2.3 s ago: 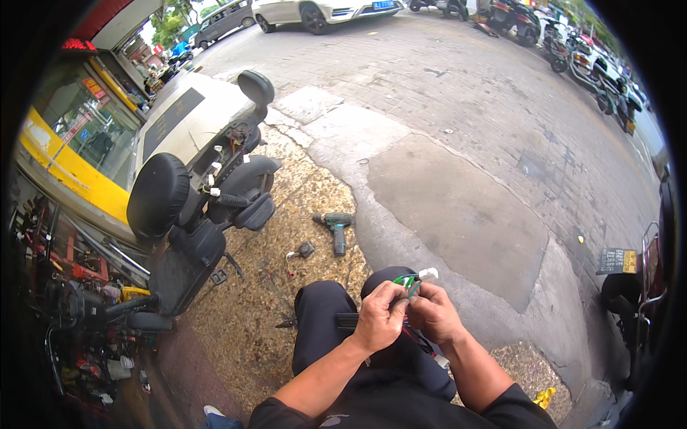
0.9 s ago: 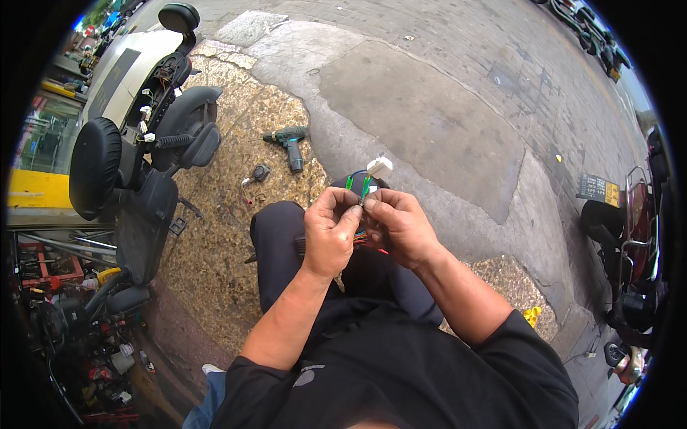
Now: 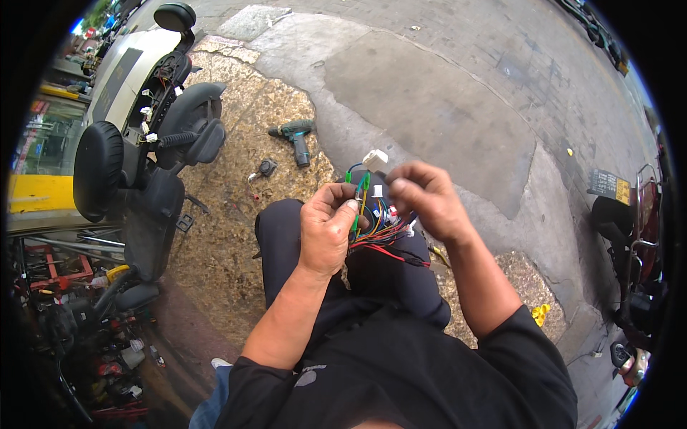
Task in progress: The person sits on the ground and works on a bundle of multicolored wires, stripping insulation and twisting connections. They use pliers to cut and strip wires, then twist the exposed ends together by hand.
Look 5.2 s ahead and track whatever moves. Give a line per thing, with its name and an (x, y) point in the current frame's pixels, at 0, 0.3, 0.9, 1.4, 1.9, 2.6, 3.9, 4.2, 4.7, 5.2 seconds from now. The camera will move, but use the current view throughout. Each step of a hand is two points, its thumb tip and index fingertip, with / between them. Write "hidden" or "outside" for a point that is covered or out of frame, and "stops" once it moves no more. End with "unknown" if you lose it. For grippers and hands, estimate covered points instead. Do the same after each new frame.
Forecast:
controller box with multicolored wire bundle: (371, 222) (370, 223) (374, 207) (376, 207) (379, 211) (380, 223) stops
yellow-handled pliers: hidden (440, 252) (428, 259) (443, 236) (460, 176) (420, 200) (420, 214) (413, 205) stops
left hand: (354, 203)/(359, 189) (332, 193)/(339, 181) (333, 185)/(343, 173) (341, 182)/(347, 174) (362, 183)/(365, 179) (365, 191)/(368, 187) (359, 191)/(359, 185) (359, 191)/(359, 185) (362, 192)/(362, 185) (364, 194)/(363, 183)
right hand: (396, 186)/(392, 190) (438, 221)/(439, 224) (418, 270)/(427, 270) (438, 244)/(441, 248) (467, 227)/(453, 200) (465, 219)/(448, 201) (454, 253)/(430, 232) (458, 227)/(438, 206) (453, 224)/(440, 206) (448, 231)/(444, 221)

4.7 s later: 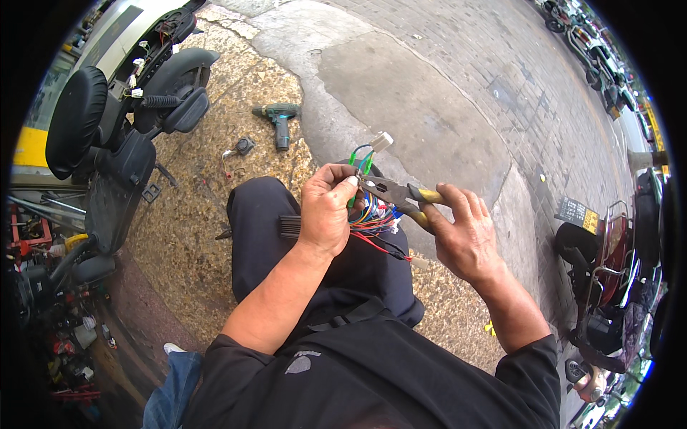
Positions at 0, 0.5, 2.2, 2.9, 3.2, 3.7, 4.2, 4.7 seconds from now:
controller box with multicolored wire bundle: (364, 218) (366, 217) (371, 218) (371, 220) (371, 220) (372, 222) (384, 224) (387, 225)
yellow-handled pliers: (406, 198) (404, 202) (405, 215) (406, 217) (408, 217) (407, 216) (413, 222) (409, 223)
left hand: (354, 180)/(356, 173) (356, 182)/(357, 171) (368, 187)/(367, 193) (369, 191)/(368, 195) stops
right hand: (437, 224)/(428, 205) (432, 230)/(430, 220) (425, 258)/(407, 234) (426, 251)/(411, 237) (429, 253)/(409, 235) (429, 248)/(412, 236) (429, 266)/(414, 243) (416, 265)/(415, 250)

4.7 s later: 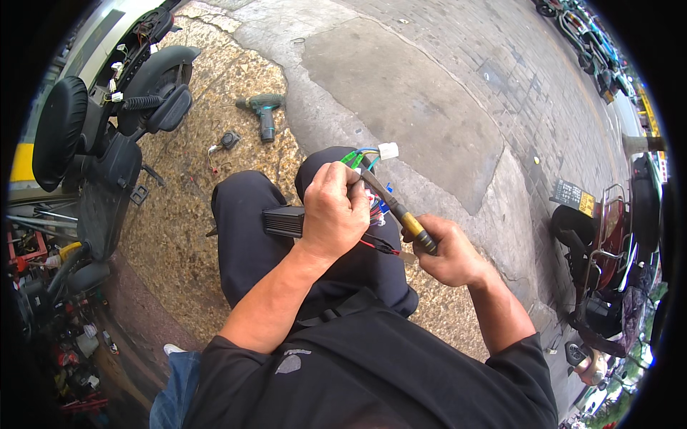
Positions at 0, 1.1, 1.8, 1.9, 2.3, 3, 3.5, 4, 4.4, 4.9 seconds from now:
controller box with multicolored wire bundle: (375, 213) (370, 214) (369, 214) (369, 214) (368, 213) (366, 212) (369, 212) (370, 212) (363, 212) (359, 212)
right hand: (407, 254)/(406, 238) (408, 255)/(405, 241) (415, 250)/(403, 236) (416, 249)/(403, 235) (412, 253)/(400, 233) (409, 250)/(396, 230) (412, 248)/(401, 234) (415, 247)/(404, 234) (411, 246)/(399, 233) (405, 250)/(391, 230)

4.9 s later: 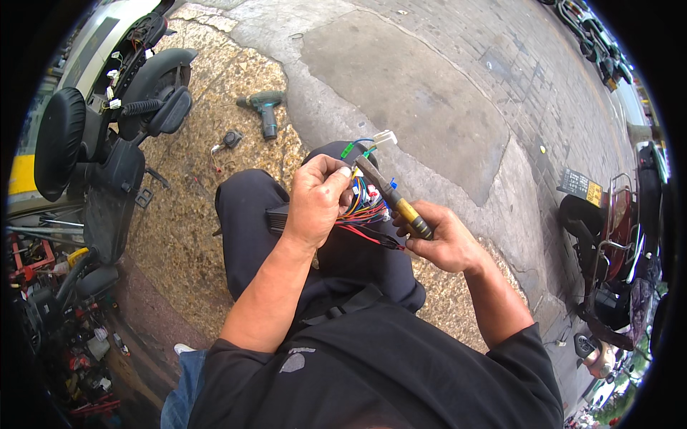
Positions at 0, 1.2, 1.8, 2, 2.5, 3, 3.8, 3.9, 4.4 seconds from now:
yellow-handled pliers: (395, 199) (393, 206) (396, 214) (398, 210) (402, 207) (403, 210) (404, 209) (399, 213) (399, 213)
left hand: (348, 170)/(349, 173) (349, 173)/(350, 175) (359, 180)/(352, 178) (359, 181)/(351, 178) (358, 179)/(353, 175) (365, 182)/(367, 184) (357, 182)/(356, 176) stops
right hand: (411, 245)/(396, 225) (405, 251)/(390, 228) (413, 257)/(400, 238) (406, 256)/(396, 233) (413, 250)/(400, 229) (416, 252)/(404, 232) (417, 257)/(401, 229) (416, 260)/(399, 231) (418, 253)/(406, 239)

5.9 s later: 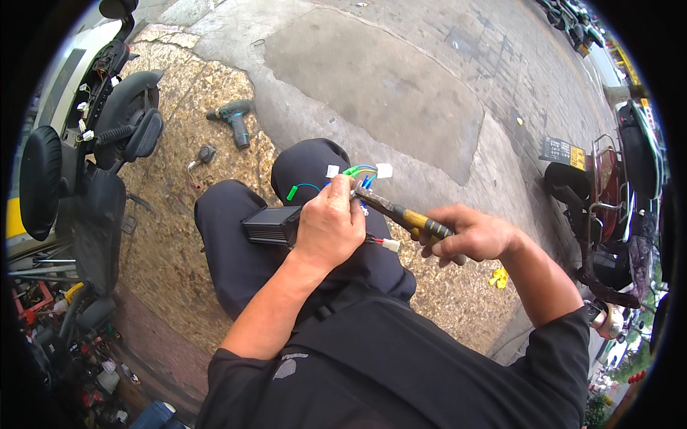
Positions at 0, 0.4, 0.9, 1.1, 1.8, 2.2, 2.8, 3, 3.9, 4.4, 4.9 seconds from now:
controller box with multicolored wire bundle: (365, 210) (352, 207) (346, 205) (347, 206) (340, 213) (352, 205) (340, 202) (338, 202) (344, 208) stops
yellow-handled pliers: (404, 216) (394, 202) (384, 199) (383, 203) (381, 199) (384, 196) (382, 198) (384, 199) (382, 204) stops
left hand: (353, 198)/(352, 184) (342, 185)/(341, 189) (333, 182)/(334, 186) (334, 180)/(333, 187) (339, 179)/(338, 189) (342, 183)/(332, 180) (326, 202)/(317, 189) (317, 198)/(315, 193) (330, 190)/(327, 189) (328, 191)/(325, 189) (329, 192)/(323, 193)
right hand: (434, 253)/(422, 244) (418, 246)/(404, 230) (411, 244)/(401, 229) (410, 245)/(401, 230) (408, 233)/(399, 220) (410, 236)/(398, 220) (411, 233)/(395, 218) (410, 232)/(394, 219) (410, 237)/(404, 229) stops

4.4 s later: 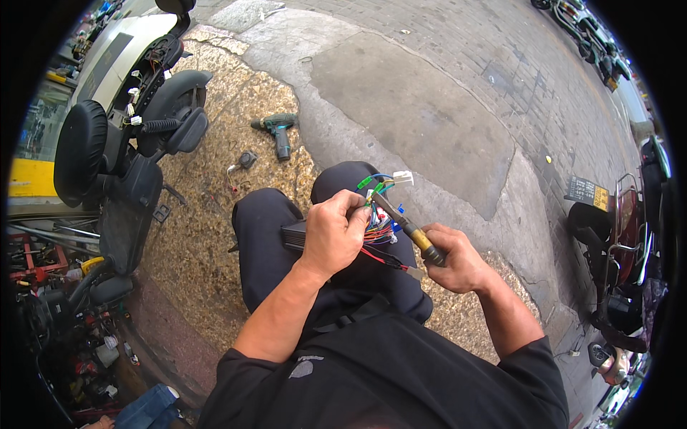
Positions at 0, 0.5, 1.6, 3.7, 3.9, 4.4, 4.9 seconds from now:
yellow-handled pliers: (410, 230) (408, 230) (404, 234) (395, 235) stops
left hand: (364, 210)/(361, 209) (364, 211)/(359, 212) (360, 211)/(355, 213) (360, 211)/(355, 213) (354, 214)/(348, 209) (359, 208)/(358, 214) (351, 213)/(346, 207)
right hand: (432, 261)/(425, 252) (429, 261)/(424, 253) (425, 268)/(417, 256) (412, 273)/(406, 256) stops

